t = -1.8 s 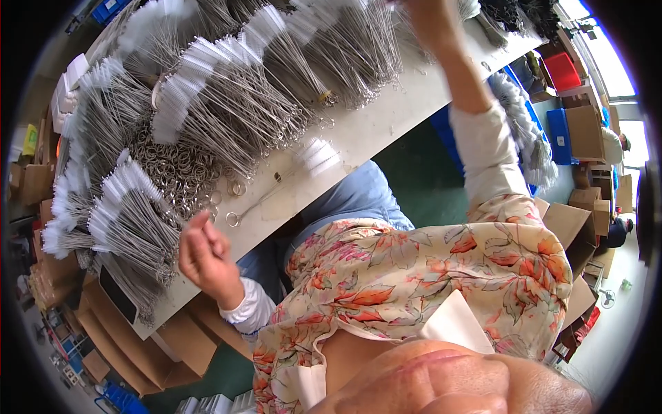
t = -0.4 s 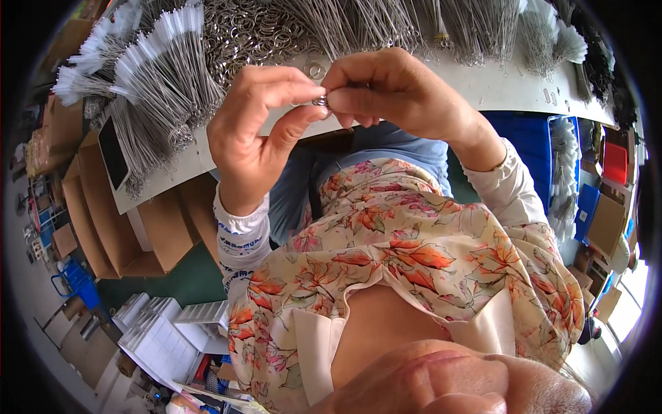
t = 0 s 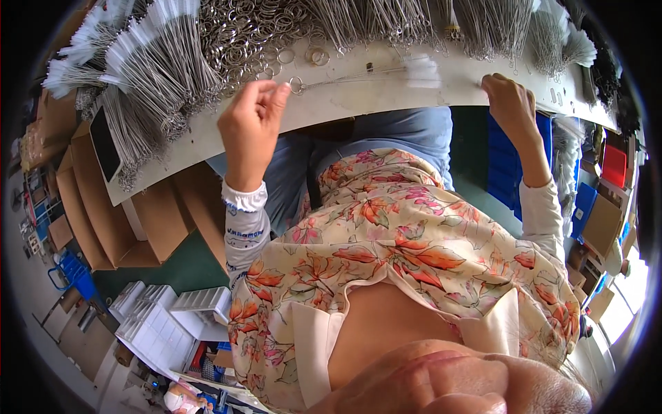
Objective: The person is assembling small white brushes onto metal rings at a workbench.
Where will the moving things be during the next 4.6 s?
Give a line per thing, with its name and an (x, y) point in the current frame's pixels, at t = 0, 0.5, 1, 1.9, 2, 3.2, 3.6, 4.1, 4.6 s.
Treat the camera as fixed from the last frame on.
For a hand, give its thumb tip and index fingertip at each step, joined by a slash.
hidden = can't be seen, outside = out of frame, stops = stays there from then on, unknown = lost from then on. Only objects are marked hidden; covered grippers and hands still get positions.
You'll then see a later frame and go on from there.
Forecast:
white brush set on a metal ring: (362, 77) (368, 84) (336, 110) (311, 119) (308, 117) (195, 211) (232, 217) hidden hidden
bunch of thin white wire brushes: (507, 91) (364, 95) (336, 123) (304, 115) (304, 115) (191, 224) (230, 222) hidden hidden
left hand: (286, 90)/(273, 85) (274, 83)/(266, 77) (273, 107)/(279, 78) (268, 87)/(269, 66) (265, 85)/(266, 69) (142, 207)/(155, 195) (238, 189)/(238, 188) (227, 205)/(224, 193) (121, 25)/(117, 29)
right hand: (482, 90)/(482, 84) (323, 100)/(323, 97) (328, 123)/(322, 123) (300, 89)/(292, 83) (301, 89)/(292, 84) (242, 167)/(234, 161) (275, 158)/(268, 155) (260, 171)/(256, 169) outside

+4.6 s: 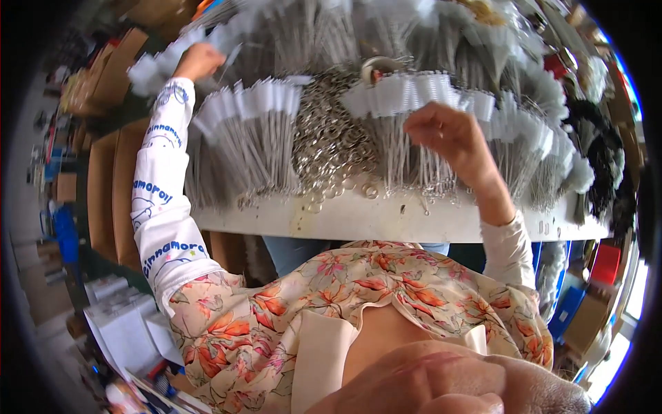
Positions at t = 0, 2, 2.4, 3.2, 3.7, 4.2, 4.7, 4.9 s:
bunch of white wire brushes: (222, 64) (169, 135) (178, 182) (205, 225) (263, 178) (250, 182) (327, 145) (365, 205)
left hand: (220, 65)/(214, 65) (180, 146)/(194, 131) (186, 191)/(205, 180) (209, 237)/(226, 229) (270, 197)/(292, 201) (260, 196)/(277, 200) (345, 134)/(344, 129) (368, 177)/(367, 166)
right hand: (413, 133)/(405, 124) (564, 34)/(563, 35) (467, 12)/(467, 8) (452, 21)/(463, 17) (477, 5)/(485, 9) outside (378, 137)/(356, 108) (385, 139)/(361, 140)

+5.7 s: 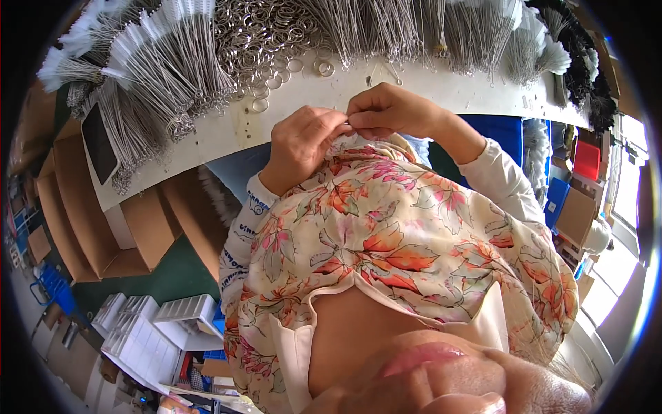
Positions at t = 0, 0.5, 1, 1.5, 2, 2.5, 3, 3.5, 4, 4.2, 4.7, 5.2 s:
bunch of white wire brushes: (348, 132) (417, 91) (339, 69) (372, 66) (283, 68) (277, 76) (277, 79) (361, 93) (345, 94) stops
metal split ring: (295, 66) (304, 66) (294, 60) (288, 72) (265, 67) (267, 72) (269, 74) (296, 104) (281, 117) stops
left hand: (347, 128)/(344, 115) (303, 74)/(291, 73) (275, 50)/(285, 49) (272, 74)/(283, 59) (261, 88)/(241, 57) (260, 84)/(249, 53) (265, 86)/(257, 55) (197, 58)/(195, 52) (166, 49)/(156, 56) (163, 41)/(159, 47) (118, 120)/(112, 123) (107, 127)/(108, 130)
right hand: (355, 125)/(352, 129) (373, 80)/(372, 79) (302, 74)/(297, 72) (315, 101)/(301, 92) (289, 64)/(281, 73) (285, 65)/(277, 74) (280, 70)/(274, 77) (316, 109)/(308, 102) outside outside (508, 5)/outside (488, 19)/(499, 20)

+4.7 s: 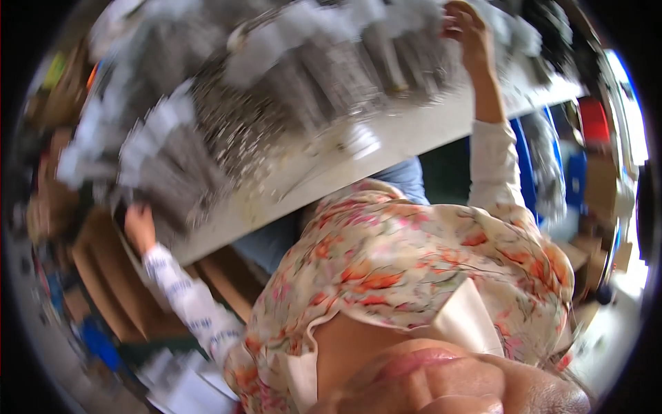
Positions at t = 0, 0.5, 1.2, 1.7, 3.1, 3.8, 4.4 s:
metal split ring: (277, 197) (277, 197) (277, 197) (277, 197) hidden (275, 194) (255, 205)
bunch of thin white wire brushes: (134, 205) (126, 202) (102, 199) (156, 200) (323, 165) (444, 127) (309, 188)
left hand: (145, 204)/(141, 206) (137, 210)/(139, 212) (109, 203)/(107, 193) (155, 197)/(167, 178) (245, 74)/(278, 80) (276, 199)/(268, 199) (251, 203)/(252, 194)
right hand: (460, 12)/(447, 5) (450, 34)/(463, 28) (502, 32)/(502, 31) (529, 16)/(526, 14) (292, 183)/(288, 184) (438, 133)/(428, 129) (289, 199)/(287, 198)

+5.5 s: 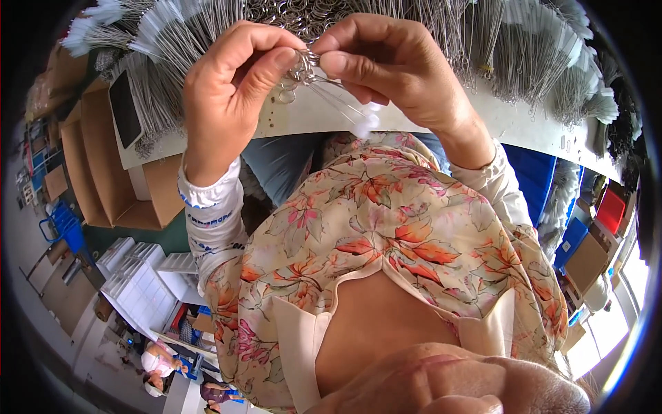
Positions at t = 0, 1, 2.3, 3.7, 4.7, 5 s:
bunch of white wire brushes: (336, 98) (255, 96) hidden hidden hidden hidden
metal split ring: (305, 60) (249, 63) hidden hidden hidden hidden
bunch of thin white wire brushes: (336, 88) (245, 126) hidden hidden hidden hidden
left hand: (298, 55)/(298, 38) (201, 91)/(230, 78) (203, 154)/(205, 146) outside unknown
right hand: (326, 64)/(314, 56) (272, 104)/(263, 91) (318, 69)/(311, 64) unknown

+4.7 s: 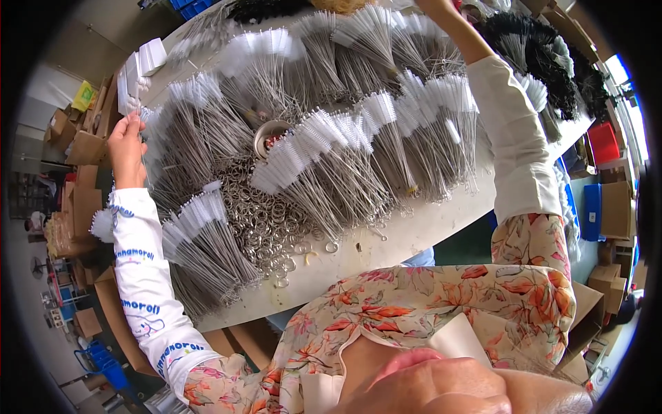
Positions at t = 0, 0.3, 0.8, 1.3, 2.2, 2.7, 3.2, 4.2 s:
bunch of white wire brushes: (137, 112) (130, 175) (147, 287) (204, 276) (357, 280) (357, 292) (433, 226) (346, 286)
metal split ring: (331, 246) (331, 246) (331, 246) (331, 246) (331, 246) (331, 246) (328, 243) (311, 288)
left hand: (132, 119)/(135, 115) (130, 193)/(144, 182) (152, 294)/(168, 281) (202, 272)/(212, 256) (367, 277)/(365, 267) (350, 289)/(349, 282) (331, 255)/(325, 247) (306, 283)/(306, 277)
right hand: outside (321, 29)/(324, 27) (317, 12)/(320, 4) outside (403, 230)/(405, 235) (357, 288)/(358, 293) (393, 252)/(390, 250) (326, 299)/(319, 300)

